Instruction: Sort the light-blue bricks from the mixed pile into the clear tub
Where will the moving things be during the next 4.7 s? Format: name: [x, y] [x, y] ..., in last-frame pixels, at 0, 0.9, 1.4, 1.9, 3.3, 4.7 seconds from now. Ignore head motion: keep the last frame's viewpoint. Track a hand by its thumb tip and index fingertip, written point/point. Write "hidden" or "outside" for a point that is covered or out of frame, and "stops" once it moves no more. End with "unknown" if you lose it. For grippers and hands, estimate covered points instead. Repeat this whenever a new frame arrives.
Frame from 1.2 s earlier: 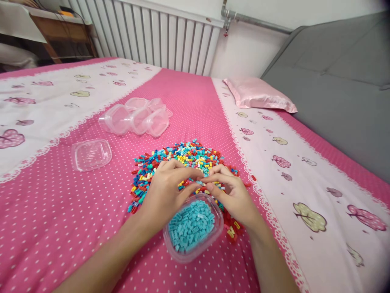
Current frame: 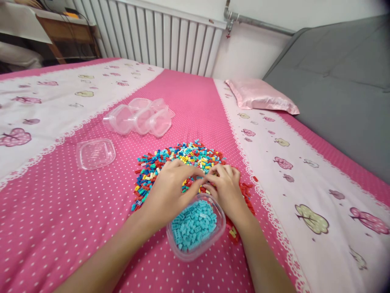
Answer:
light-blue brick: hidden [205, 185] [203, 219] [199, 223] hidden hidden
light-blue brick: hidden hidden hidden hidden [181, 232] [193, 253]
left hand: [203, 180]/[206, 179] [203, 185]/[207, 185] [201, 217]/[206, 220] [198, 222]/[203, 224] [191, 170]/[190, 177] [195, 176]/[195, 183]
right hand: [204, 184]/[202, 185] [202, 187]/[199, 188] [206, 184]/[202, 184] [206, 181]/[203, 181] [178, 227]/[182, 233] [190, 255]/[198, 250]

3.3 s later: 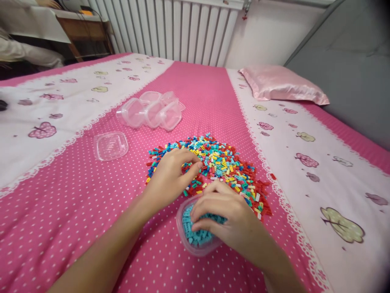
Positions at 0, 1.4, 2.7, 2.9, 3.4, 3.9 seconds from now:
light-blue brick: [191, 225] [203, 247] stops
left hand: [202, 163]/[201, 171] [205, 169]/[205, 177] stops
right hand: [188, 221]/[193, 226] [199, 248]/[208, 245] [199, 233]/[210, 247] [198, 243]/[206, 252] [200, 237]/[209, 250] [201, 236]/[208, 253]

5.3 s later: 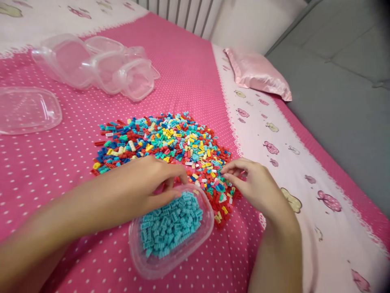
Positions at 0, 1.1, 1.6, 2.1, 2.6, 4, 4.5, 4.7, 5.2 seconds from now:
light-blue brick: [221, 173] [215, 170] [173, 263] [175, 250] [179, 258] [181, 253] [182, 250] [182, 250] hidden
left hand: [185, 191]/[179, 193] [178, 198]/[171, 200] [177, 196]/[173, 198] [174, 199]/[171, 200] [176, 198]/[173, 200] [182, 198]/[175, 197] stops
right hand: [224, 174]/[221, 175] [219, 170]/[216, 172] [169, 263]/[174, 267] [180, 242]/[177, 262] [174, 251]/[177, 266] [184, 236]/[182, 261] [184, 235]/[183, 257] [184, 238]/[183, 255] [188, 233]/[180, 252]

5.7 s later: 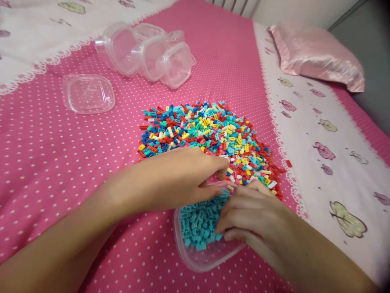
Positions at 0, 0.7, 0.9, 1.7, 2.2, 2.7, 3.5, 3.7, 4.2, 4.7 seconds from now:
right hand: [220, 224]/[219, 241] [208, 239]/[211, 248] [206, 234]/[210, 250] [207, 234]/[206, 250] [213, 223]/[205, 250] [208, 240]/[192, 255] [216, 227]/[196, 248] [213, 230]/[193, 248] [210, 230]/[200, 251] [229, 218]/[215, 246]

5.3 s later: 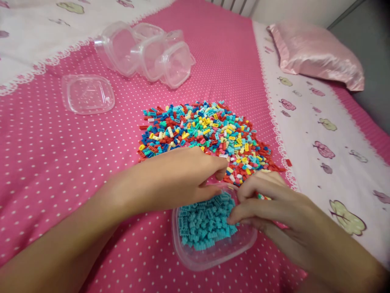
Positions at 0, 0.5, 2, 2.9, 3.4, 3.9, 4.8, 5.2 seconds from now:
light-blue brick: hidden hidden hidden [235, 160] [226, 221] [215, 234] hidden hidden
left hand: [219, 189]/[214, 185] [222, 188]/[198, 188] [218, 189]/[215, 188] [210, 180]/[221, 170] [217, 194]/[235, 192] [218, 194]/[238, 195] [216, 192]/[235, 193] [208, 183]/[230, 185]
right hand: [242, 208]/[231, 230] [274, 150]/[265, 148] [242, 154]/[235, 151] [239, 167]/[229, 158] [234, 223]/[227, 224] [223, 223]/[216, 244] [229, 227]/[216, 243] [274, 120]/[260, 121]

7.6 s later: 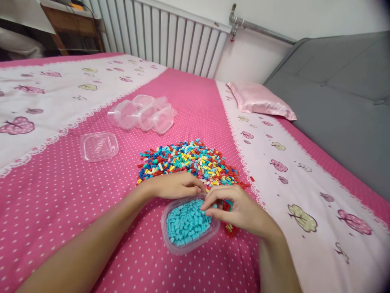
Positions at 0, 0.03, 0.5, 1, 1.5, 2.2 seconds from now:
light-blue brick: [203, 212] [202, 212] [202, 223] [199, 233] [202, 228] hidden
right hand: [204, 212]/[202, 215] [204, 213]/[202, 216] [200, 219]/[200, 227] [201, 229]/[201, 237] [205, 221]/[204, 236] [207, 225]/[206, 237]

